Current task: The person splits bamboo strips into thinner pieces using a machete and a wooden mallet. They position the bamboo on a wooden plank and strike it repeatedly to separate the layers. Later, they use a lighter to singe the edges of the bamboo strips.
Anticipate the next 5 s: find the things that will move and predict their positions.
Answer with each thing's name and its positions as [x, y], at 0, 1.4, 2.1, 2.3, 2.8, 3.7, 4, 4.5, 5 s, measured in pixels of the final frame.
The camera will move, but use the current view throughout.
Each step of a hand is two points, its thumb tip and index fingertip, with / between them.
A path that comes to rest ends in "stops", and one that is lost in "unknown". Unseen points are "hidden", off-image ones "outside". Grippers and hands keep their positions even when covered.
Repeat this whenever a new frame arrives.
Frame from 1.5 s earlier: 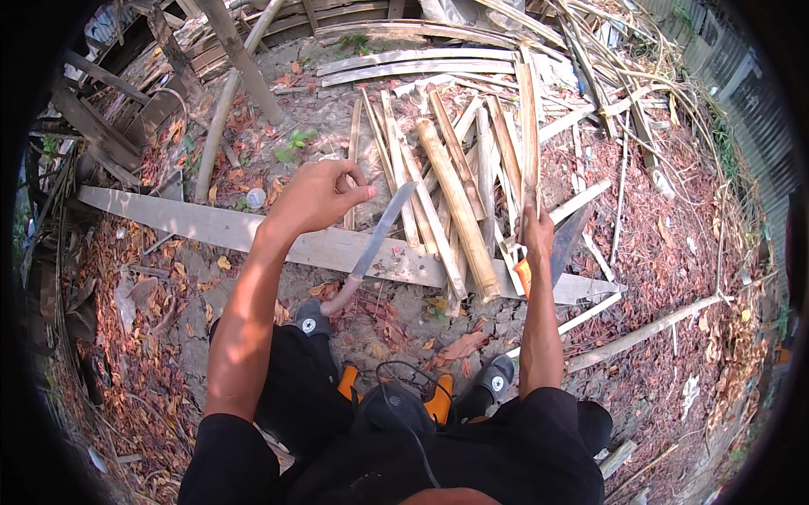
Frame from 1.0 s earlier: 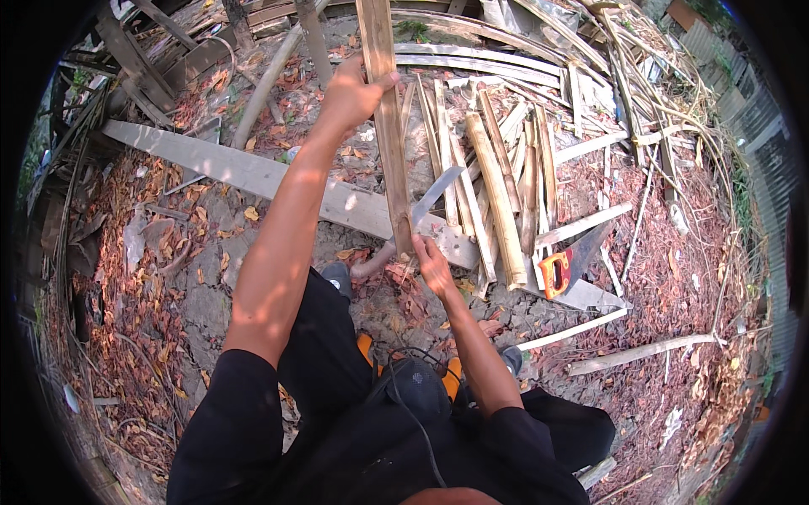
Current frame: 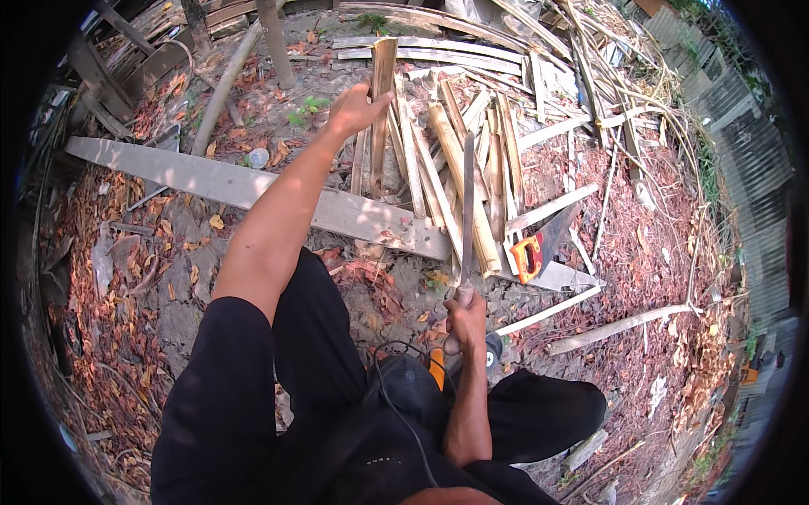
machete: [466, 240] [414, 124] [425, 109] [402, 110] [466, 94] [373, 119] [349, 99] [315, 101] [339, 129]
round wooden club mallet: [460, 183] [460, 183] [460, 183] [460, 183] [460, 183] [460, 183] [464, 180] [478, 168] [460, 132]
wide tan bamboo strip: [380, 114] [386, 122] [386, 125] [387, 124] [382, 123] [408, 118] [380, 130] stops
left hand: [393, 97]/[372, 86] [394, 103]/[378, 100] [394, 103]/[377, 103] [387, 100]/[371, 98] [386, 99]/[368, 100] [389, 128]/[372, 135] [350, 115]/[335, 115] [315, 110]/[294, 136] [337, 140]/[306, 163]
right hand: [445, 297]/[452, 300] [406, 195]/[430, 182] [411, 180]/[430, 174] [396, 189]/[413, 186] [425, 163]/[445, 152] [400, 138]/[373, 153] [465, 215]/[493, 206] [488, 223]/[494, 220] [493, 197]/[500, 196]

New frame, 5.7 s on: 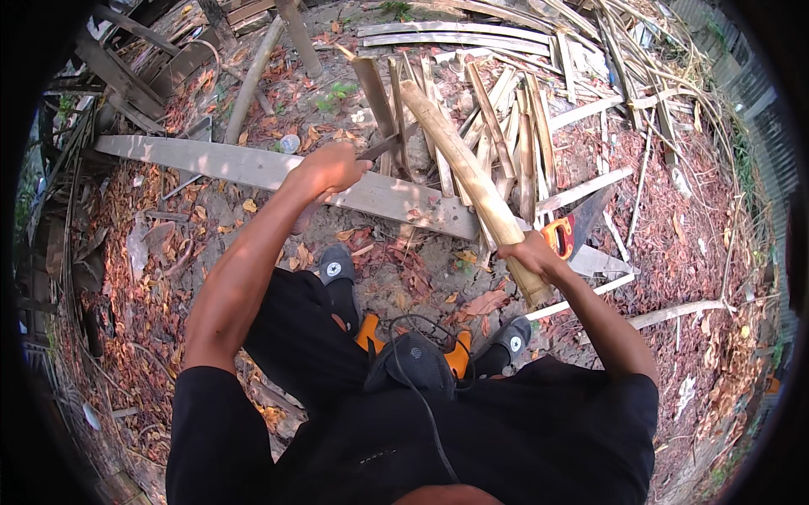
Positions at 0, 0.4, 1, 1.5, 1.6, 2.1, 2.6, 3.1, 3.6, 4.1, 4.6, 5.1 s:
machete: [372, 153] [390, 155] [409, 187] [426, 197] stops
round wooden club mallet: [475, 187] [600, 95] [531, 158] stops
wide tan bamboo strip: [383, 116] [383, 116] [383, 116] [421, 110] [425, 118] [334, 132] [296, 77] [407, 150] [419, 145] [421, 139] [421, 139] hidden
narrow tan bamboo strip: hidden [424, 99] [424, 99] [442, 122] [444, 125] [540, 218] [568, 123] [510, 148] [487, 143] hidden hidden hidden
brown bamboo slat: [492, 120] [492, 120] [492, 120] [492, 120] [492, 120] [492, 120] [492, 120] [492, 120] [492, 120] [492, 121] [493, 127] [425, 123]
left hand: [370, 161]/[348, 173] [382, 177]/[367, 181] [407, 206]/[392, 206] [428, 75]/[422, 68] [440, 76]/[434, 77] [228, 85]/[249, 88] [198, 109]/[218, 106] [401, 200]/[392, 206] [410, 190]/[410, 204] [408, 178]/[387, 171] [449, 172]/[439, 173] [428, 151]/[414, 145]
right hand: [507, 243]/[517, 240] [551, 152]/[546, 153] [504, 133]/[533, 112] [457, 71]/[461, 67] [455, 76]/[458, 72] [646, 249]/[635, 244] [629, 227]/[618, 205] [497, 197]/[516, 191] [492, 207]/[490, 212] [490, 174]/[511, 167] [505, 181]/[497, 177] [474, 215]/[486, 209]

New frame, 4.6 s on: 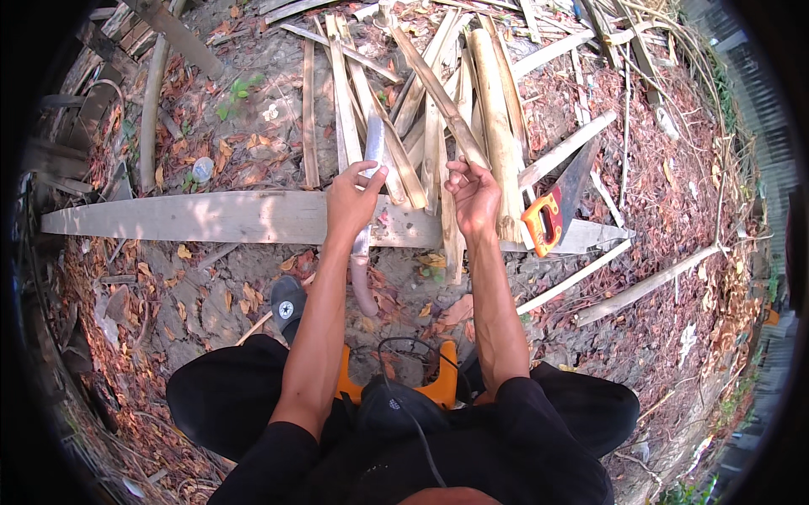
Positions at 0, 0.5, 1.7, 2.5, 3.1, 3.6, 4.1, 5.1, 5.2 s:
machete: [363, 227] [363, 227] [363, 227] [363, 227] [363, 227] [369, 219] [354, 210] [518, 157] [532, 145]
brown bamboo slat: [440, 97] [338, 118] [382, 104] hidden hidden hidden hidden hidden hidden
dark weathered bamboo piece: hidden [506, 88] hidden [487, 120] [528, 108] [204, 56] [125, 94] [238, 83] [255, 89]
left hand: [389, 173]/[377, 171] [354, 151]/[337, 142] [372, 184]/[371, 171] [488, 209]/[481, 182] [483, 95]/[517, 74] outside unknown
right hand: [469, 166]/[457, 161] [434, 219]/[449, 205] [440, 147]/[449, 137] [489, 162]/[500, 163] [555, 126]/[512, 123] [361, 273]/[378, 265] [367, 256]/[385, 271] [510, 248]/[503, 239] [517, 254]/[510, 240]

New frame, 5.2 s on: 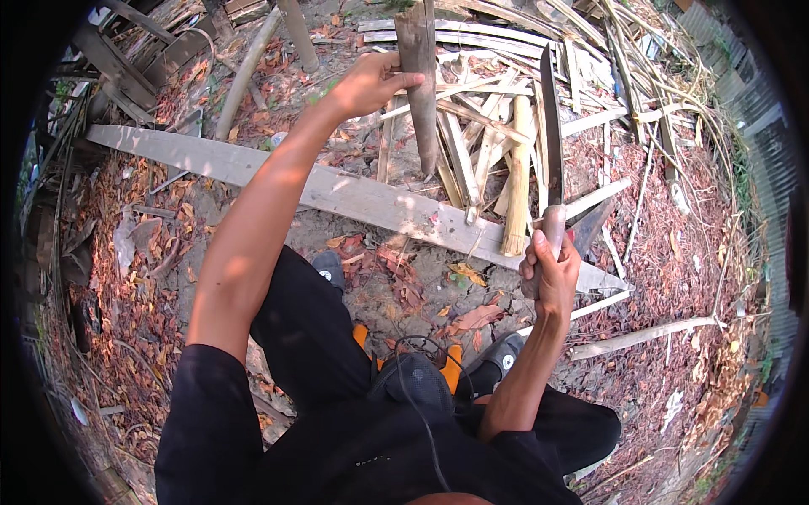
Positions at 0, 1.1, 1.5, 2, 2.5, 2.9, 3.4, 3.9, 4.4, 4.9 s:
machete: [554, 164] [471, 89] [465, 86] [356, 47] [329, 43] [339, 46] [370, 86] [364, 104] [383, 113] [384, 129]
round wooden club mallet: [520, 175] [520, 175] [520, 175] [518, 174] [548, 158] [695, 63] [723, 96] [561, 151] [539, 153] [511, 193]
left hand: [421, 79]/[413, 71] [432, 65]/[423, 47] [450, 73]/[414, 100] [359, 64]/[348, 64] [310, 97]/[317, 59] [298, 92]/[315, 41] [324, 120]/[335, 102] [321, 134]/[334, 121] [341, 133]/[351, 116] [349, 157]/[349, 149]
right hand: [537, 231]/[533, 229] [473, 176]/[490, 180] [459, 160]/[476, 142] [501, 208]/[533, 200] [525, 230]/[534, 233] [654, 112]/[643, 117] [676, 167]/[665, 159] [571, 236]/[575, 227] [555, 256]/[554, 236] [531, 258]/[531, 250]

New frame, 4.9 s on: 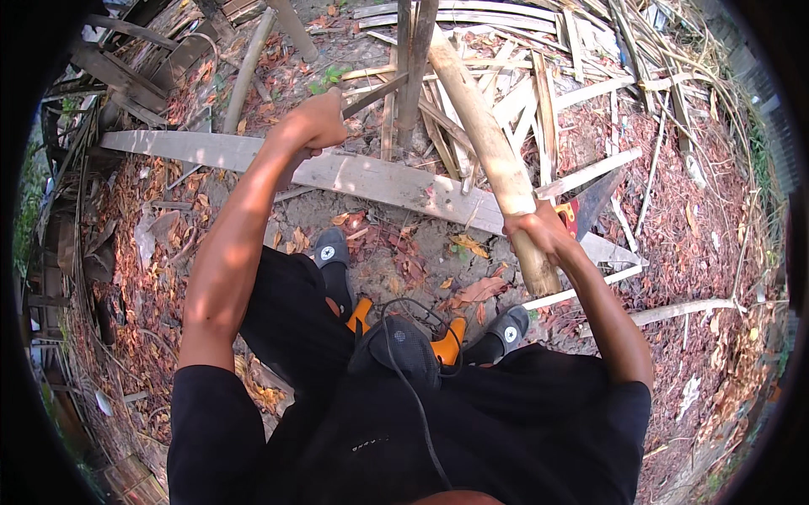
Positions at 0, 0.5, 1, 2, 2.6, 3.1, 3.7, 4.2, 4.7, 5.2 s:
machete: [360, 104] [370, 112] [370, 137] [398, 170] stops
round wooden club mallet: [496, 158] [541, 113] [636, 94] [543, 152] stops
dark weathered bamboo piece: [412, 69] [412, 69] [412, 69] [394, 81] [403, 93] [279, 91] [358, 27] [416, 70] [428, 63] [428, 63]
narrow weathered bamboo strip: hidden hidden hidden hidden [435, 108] [527, 184] [454, 123] [434, 94] [434, 94] hidden
pale bamboo slat: hidden hidden hidden hidden hidden hidden hidden [485, 100] [496, 125] [559, 93]
short brown bamboo strip: hidden hidden hidden hidden hidden hidden [448, 120] [448, 120] [430, 139] [392, 129]
left hand: [331, 132]/[333, 126] [342, 143]/[339, 141] [349, 164]/[347, 148] [361, 33]/[393, 47] outside/[415, 0] [151, 75]/[175, 75] [294, 11]/[312, 22] [411, 118]/[404, 125] [444, 149]/[438, 145] [422, 156]/[414, 153]
right hand: [516, 221]/[518, 215] [537, 197]/[541, 191] [557, 164]/[554, 154] [430, 12]/[423, 41] [485, 74]/[470, 102] [699, 235]/[674, 248] [480, 190]/[474, 195] [455, 176]/[475, 163] [497, 170]/[502, 159] [574, 190]/[567, 159]

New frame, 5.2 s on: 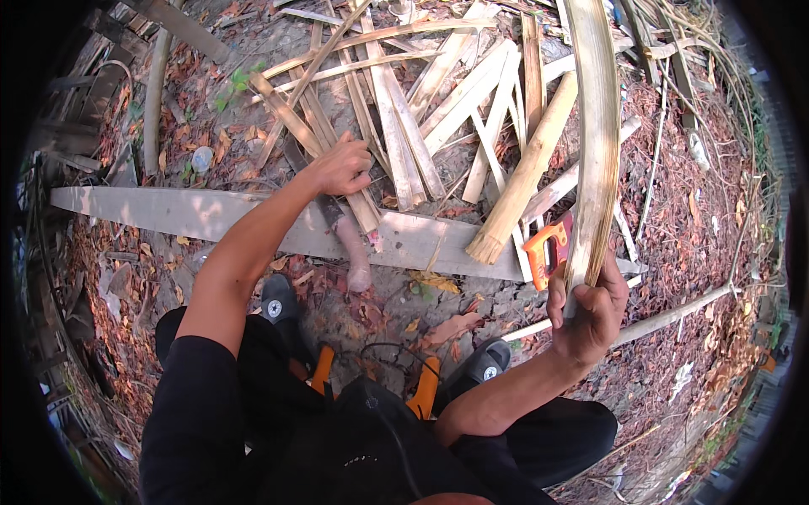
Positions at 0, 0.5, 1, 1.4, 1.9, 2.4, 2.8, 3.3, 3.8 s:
long cracked bamboo strip: [388, 120] [389, 127] [421, 200] [578, 123] [360, 91] [354, 56] [385, 44] [385, 132] [680, 299]
thin bamboo splint: hidden hidden hidden hidden hidden hidden hidden [253, 131] [165, 127]
short brown bamboo strip: [316, 151] [301, 149] [286, 209] stops
left hand: [363, 179]/[352, 176] [328, 199]/[322, 190] [394, 126]/[377, 106] [352, 100]/[357, 119] [312, 67]/[284, 45] [307, 92]/[303, 83] [351, 147]/[339, 121] outside/[210, 4] [60, 158]/[67, 149]
right hand: [584, 293]/[579, 226] [404, 178]/[417, 192] [472, 254]/[434, 244] [584, 367]/[579, 304] [407, 264]/[401, 236] [383, 259]/[392, 201] outside [308, 58]/[323, 74] unknown

